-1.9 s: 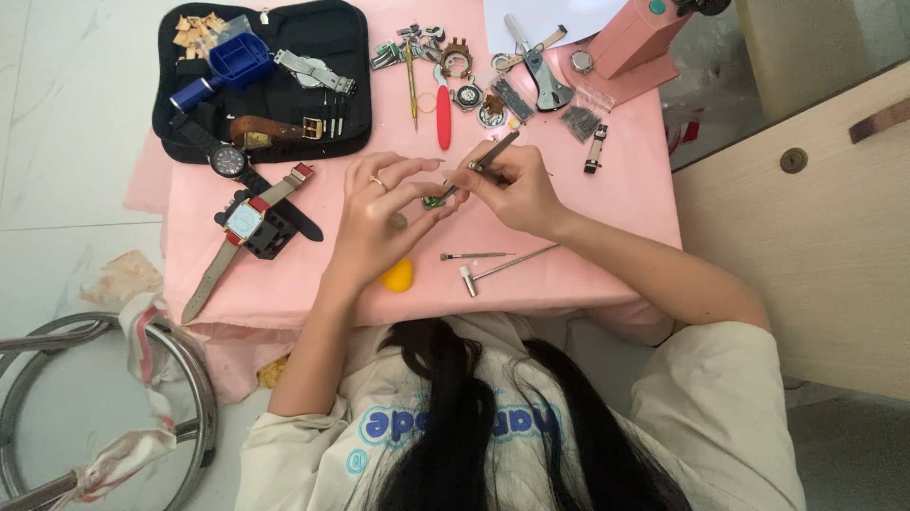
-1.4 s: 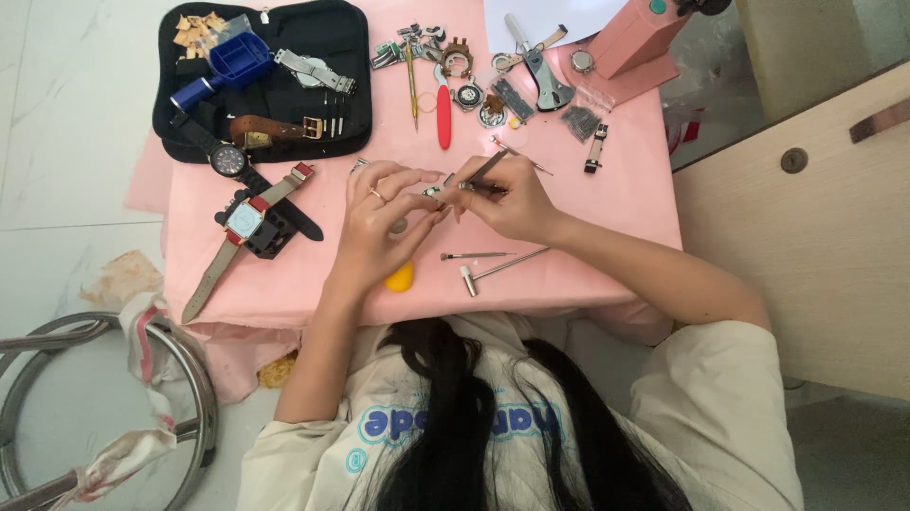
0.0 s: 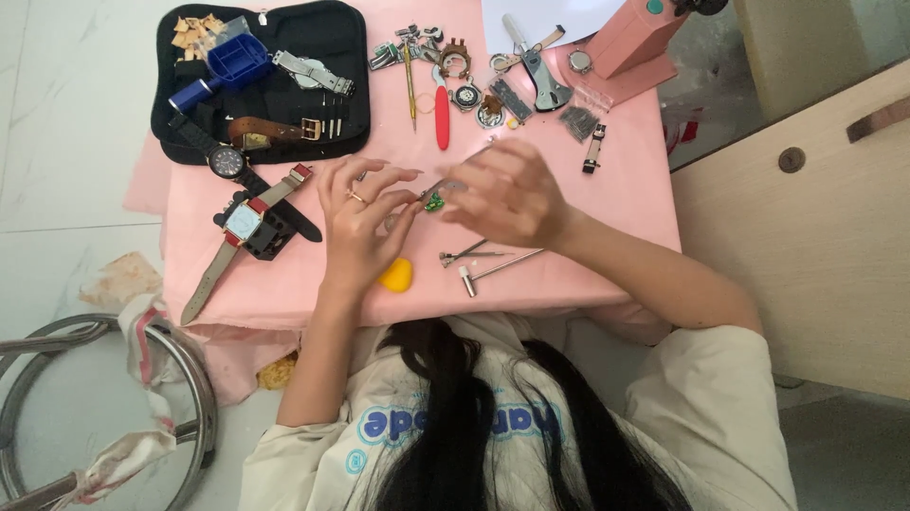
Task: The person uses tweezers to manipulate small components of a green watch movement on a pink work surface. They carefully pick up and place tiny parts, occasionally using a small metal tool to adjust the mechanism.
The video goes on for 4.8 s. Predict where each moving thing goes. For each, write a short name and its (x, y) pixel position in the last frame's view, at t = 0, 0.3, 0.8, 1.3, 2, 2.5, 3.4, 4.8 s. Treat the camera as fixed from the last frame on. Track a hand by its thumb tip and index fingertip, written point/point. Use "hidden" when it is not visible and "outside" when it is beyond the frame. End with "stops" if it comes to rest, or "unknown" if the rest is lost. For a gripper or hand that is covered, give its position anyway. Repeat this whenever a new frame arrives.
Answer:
metal tweezers: (446, 182) (451, 185) (458, 190) stops
left hand: (422, 198)/(417, 202) (431, 205)/(424, 208) (439, 212)/(432, 210) (405, 196)/(414, 161) (423, 217)/(441, 194) stops
right hand: (437, 211)/(443, 190) (434, 200)/(451, 175) (447, 206)/(459, 201) (461, 190)/(471, 182) stops

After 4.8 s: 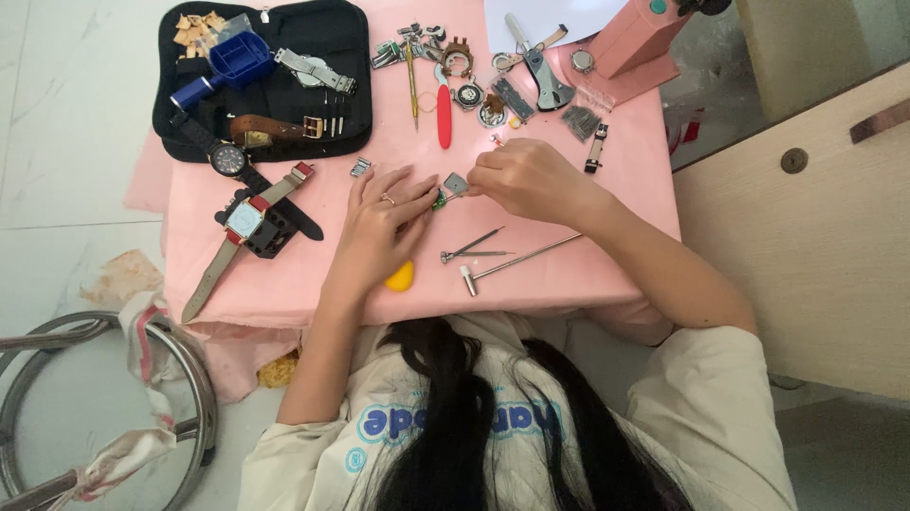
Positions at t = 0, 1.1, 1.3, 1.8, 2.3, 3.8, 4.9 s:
metal tweezers: (466, 192) (468, 189) (468, 189) (468, 189) (468, 189) (484, 177) (454, 189)

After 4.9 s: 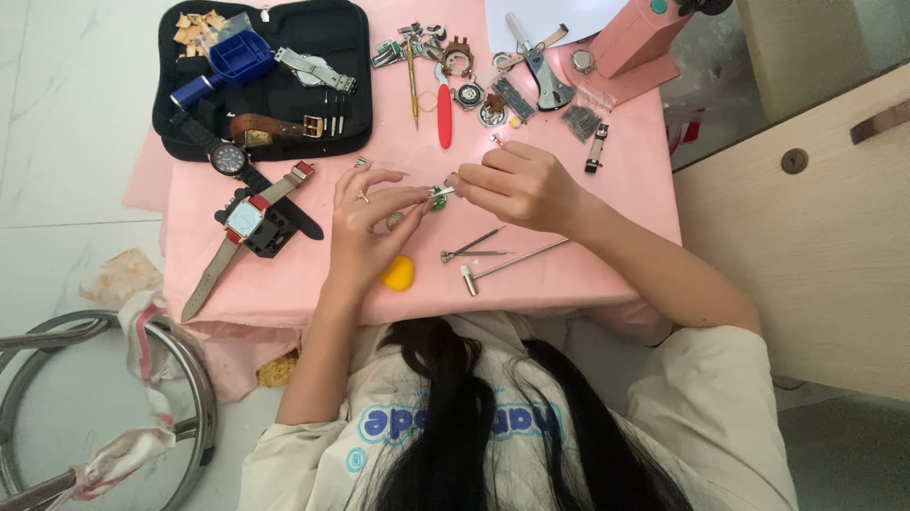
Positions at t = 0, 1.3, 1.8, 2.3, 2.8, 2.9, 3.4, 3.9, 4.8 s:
metal tweezers: (454, 189) (468, 186) (487, 170) (511, 191) (512, 196) (512, 196) (476, 192) (467, 195) (467, 195)
left hand: (426, 203)/(430, 195) (434, 214)/(432, 195) (425, 207)/(428, 188) (422, 208)/(427, 190) (424, 208)/(429, 190) (425, 208)/(430, 191) (437, 214)/(445, 209) (435, 214)/(437, 215) (434, 214)/(437, 219)
right hand: (456, 180)/(461, 183) (456, 186)/(465, 187) (467, 185)/(468, 178) (512, 206)/(515, 200) (513, 211)/(519, 203) (512, 211)/(518, 204) (466, 196)/(478, 194) (460, 194)/(470, 198) (462, 195)/(471, 199)

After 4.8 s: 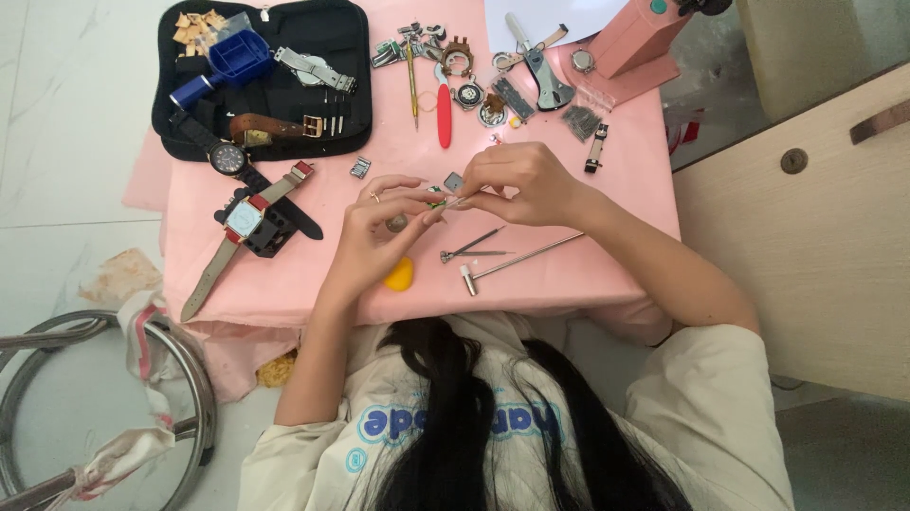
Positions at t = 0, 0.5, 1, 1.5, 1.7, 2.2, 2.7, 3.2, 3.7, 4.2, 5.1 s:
metal tweezers: (466, 196) (467, 196) (467, 196) (467, 196) (467, 196) (467, 196) (467, 196) (467, 195) (482, 178) (482, 184) (481, 186)
left hand: (434, 215)/(437, 220) (431, 213)/(437, 220) (431, 214)/(437, 220) (431, 214)/(437, 220) (433, 214)/(437, 218) (432, 212)/(437, 218) (431, 213)/(437, 219) (432, 212)/(436, 214) (405, 181)/(403, 176) (418, 212)/(437, 194) (412, 216)/(437, 200)

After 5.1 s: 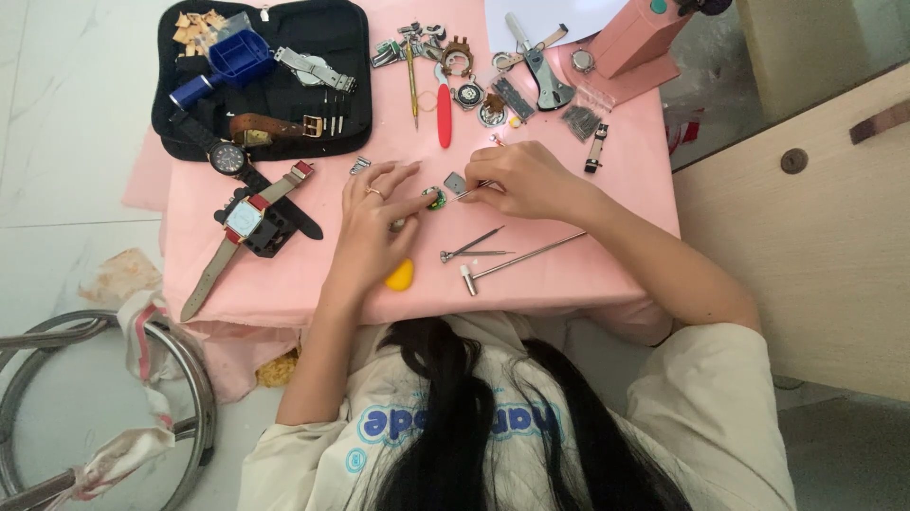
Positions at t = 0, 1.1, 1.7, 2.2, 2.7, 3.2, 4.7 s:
left hand: (412, 216)/(437, 199) (413, 217)/(437, 199) (414, 216)/(437, 198) (413, 213)/(437, 194) (433, 215)/(435, 201) (434, 212)/(434, 205) (428, 206)/(432, 200)

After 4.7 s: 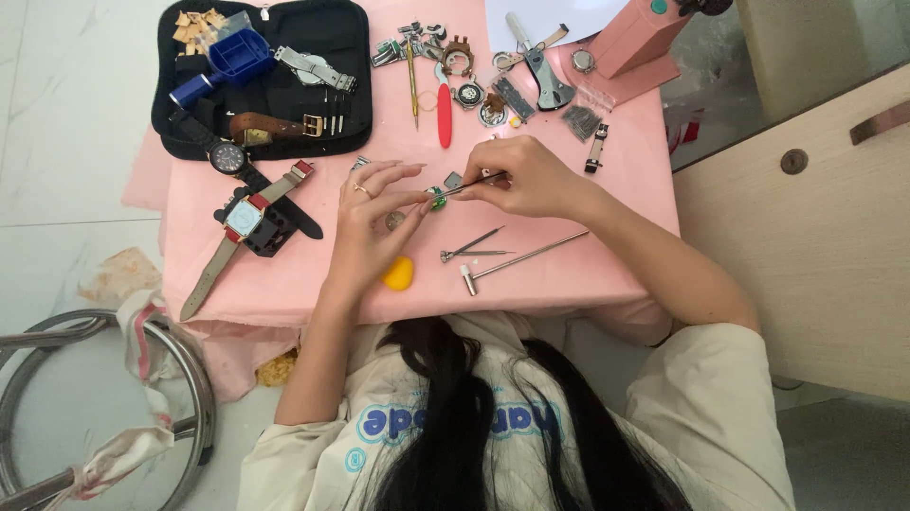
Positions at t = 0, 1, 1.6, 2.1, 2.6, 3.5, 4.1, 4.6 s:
metal tweezers: (475, 182) (475, 183) (507, 188) (510, 189) (509, 189) (506, 188) (505, 184) (487, 184)
right hand: (463, 194)/(469, 185) (463, 195)/(467, 185) (510, 202)/(513, 191) (513, 202)/(516, 194) (514, 202)/(516, 193) (511, 200)/(516, 192) (509, 195)/(516, 189) (482, 189)/(492, 182)

